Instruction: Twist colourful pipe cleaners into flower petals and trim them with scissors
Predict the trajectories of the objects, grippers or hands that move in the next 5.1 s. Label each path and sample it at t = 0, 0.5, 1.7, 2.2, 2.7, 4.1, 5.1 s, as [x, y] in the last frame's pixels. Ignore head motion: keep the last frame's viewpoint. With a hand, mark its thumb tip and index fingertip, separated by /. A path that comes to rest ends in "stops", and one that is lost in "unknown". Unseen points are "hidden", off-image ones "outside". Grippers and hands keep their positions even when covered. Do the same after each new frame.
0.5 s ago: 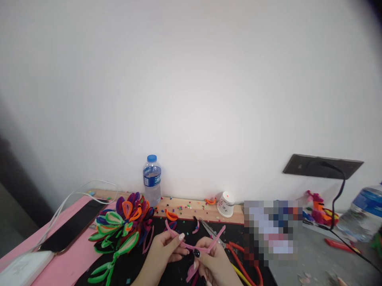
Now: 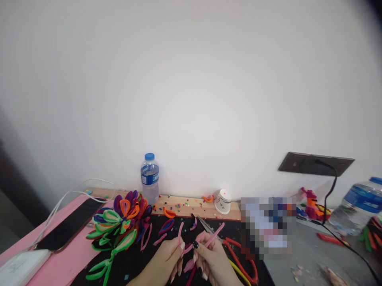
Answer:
pink pipe cleaner: [183, 249] [184, 247] [192, 254] [194, 255] [194, 248] [191, 253] [190, 237]
left hand: [188, 241]/[184, 259] [187, 239]/[185, 256] [195, 261]/[188, 272] [197, 266]/[189, 275] [192, 252]/[189, 263] [192, 253]/[184, 266] [182, 230]/[178, 241]
right hand: [196, 240]/[196, 245] [198, 237]/[198, 246] [198, 238]/[198, 246] [200, 237]/[198, 246] [202, 234]/[204, 243] [200, 237]/[200, 245] [203, 231]/[198, 241]

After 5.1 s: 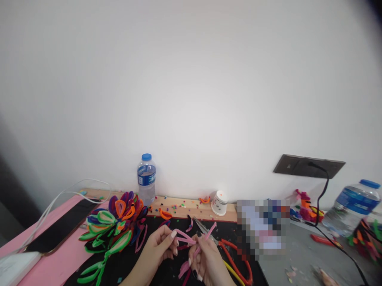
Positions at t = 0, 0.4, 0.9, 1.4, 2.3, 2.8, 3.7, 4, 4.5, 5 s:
left hand: [178, 231]/[174, 242] [180, 236]/[177, 237] [181, 246]/[185, 243] [181, 250]/[180, 259] [180, 249]/[184, 242] [179, 244]/[180, 248] [180, 247]/[183, 246] [179, 245]/[183, 248] stops

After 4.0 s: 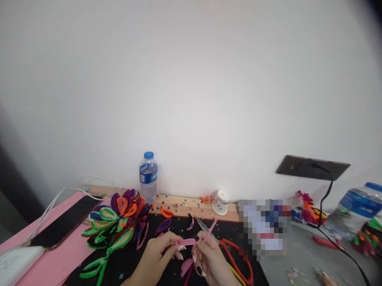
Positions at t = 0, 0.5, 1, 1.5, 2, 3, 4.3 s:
pink pipe cleaner: [186, 241] [186, 242] [187, 242] [186, 243] [167, 246] hidden hidden
pink pipe cleaner: [207, 236] [206, 236] [206, 236] [205, 237] [199, 246] [185, 248] [185, 243]
left hand: [181, 244]/[184, 247] [179, 244]/[183, 249] [180, 244]/[183, 248] [179, 241]/[182, 247] [174, 226]/[178, 220] [174, 231]/[179, 219] [184, 242]/[189, 231]
right hand: [197, 236]/[198, 245] [197, 236]/[199, 245] [197, 237]/[198, 244] [196, 238]/[198, 245] [192, 242]/[185, 252] [186, 247]/[181, 269] [190, 243]/[183, 260]

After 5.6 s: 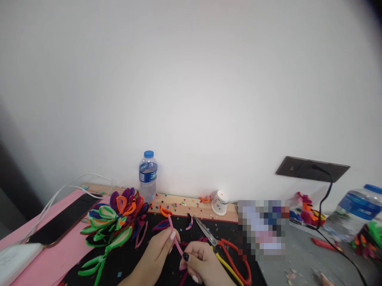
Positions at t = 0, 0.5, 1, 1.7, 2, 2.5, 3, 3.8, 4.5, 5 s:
pink pipe cleaner: [178, 245] [179, 243] [177, 242] [181, 250] [183, 257] [184, 262] [189, 251] [191, 249] [189, 244] [189, 237]
left hand: [175, 233]/[178, 247] [179, 239]/[184, 252] [175, 232]/[175, 249] [179, 258]/[177, 276] [182, 268]/outside [182, 278]/outside [185, 264]/[185, 271] [184, 260]/[180, 268] [180, 249]/[178, 263] [179, 238]/[180, 253]
right hand: [185, 253]/[184, 265] [185, 250]/[184, 257] [184, 259]/[184, 247] [187, 249]/[189, 253] [185, 252]/[190, 257] [182, 259]/[186, 262] [190, 244]/[187, 250] [192, 240]/[193, 247] [193, 237]/[192, 247] [196, 234]/[191, 244]

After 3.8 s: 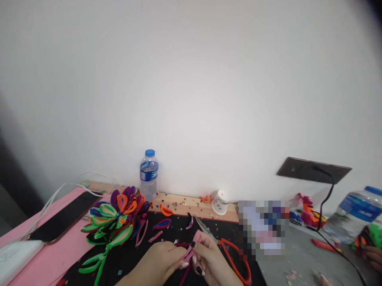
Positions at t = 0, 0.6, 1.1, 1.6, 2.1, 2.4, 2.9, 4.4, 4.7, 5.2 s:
pink pipe cleaner: [192, 249] [189, 243] [189, 237] [189, 234] [186, 227] [189, 235] [190, 242] [190, 240] [190, 237] [190, 240]
left hand: [184, 259]/[180, 267] [181, 248]/[178, 262] [179, 238]/[180, 252] [179, 237]/[180, 248] [177, 231]/[175, 246] [180, 239]/[178, 256] [181, 241]/[180, 258] [182, 240]/[177, 256] [180, 235]/[177, 252] [181, 234]/[177, 250]
right hand: [192, 240]/[193, 246] [194, 236]/[193, 246] [196, 233]/[191, 243] [197, 232]/[193, 243] [195, 234]/[192, 231] [194, 237]/[190, 235] [193, 237]/[194, 245] [202, 233]/[193, 234] [202, 233]/[194, 234] [192, 242]/[194, 241]

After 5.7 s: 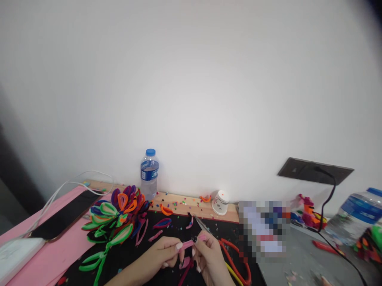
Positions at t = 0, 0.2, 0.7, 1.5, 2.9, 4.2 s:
pink pipe cleaner: [190, 243] [191, 243] [190, 238] [190, 236] [191, 243] [193, 260]
left hand: [184, 241]/[182, 262] [184, 244]/[182, 264] [179, 239]/[178, 255] [182, 240]/[179, 257] [180, 236]/[178, 251] [184, 250]/[176, 266]
right hand: [195, 236]/[199, 246] [196, 236]/[199, 245] [194, 236]/[195, 245] [188, 244]/[193, 238] [194, 244]/[191, 246] [187, 257]/[186, 265]

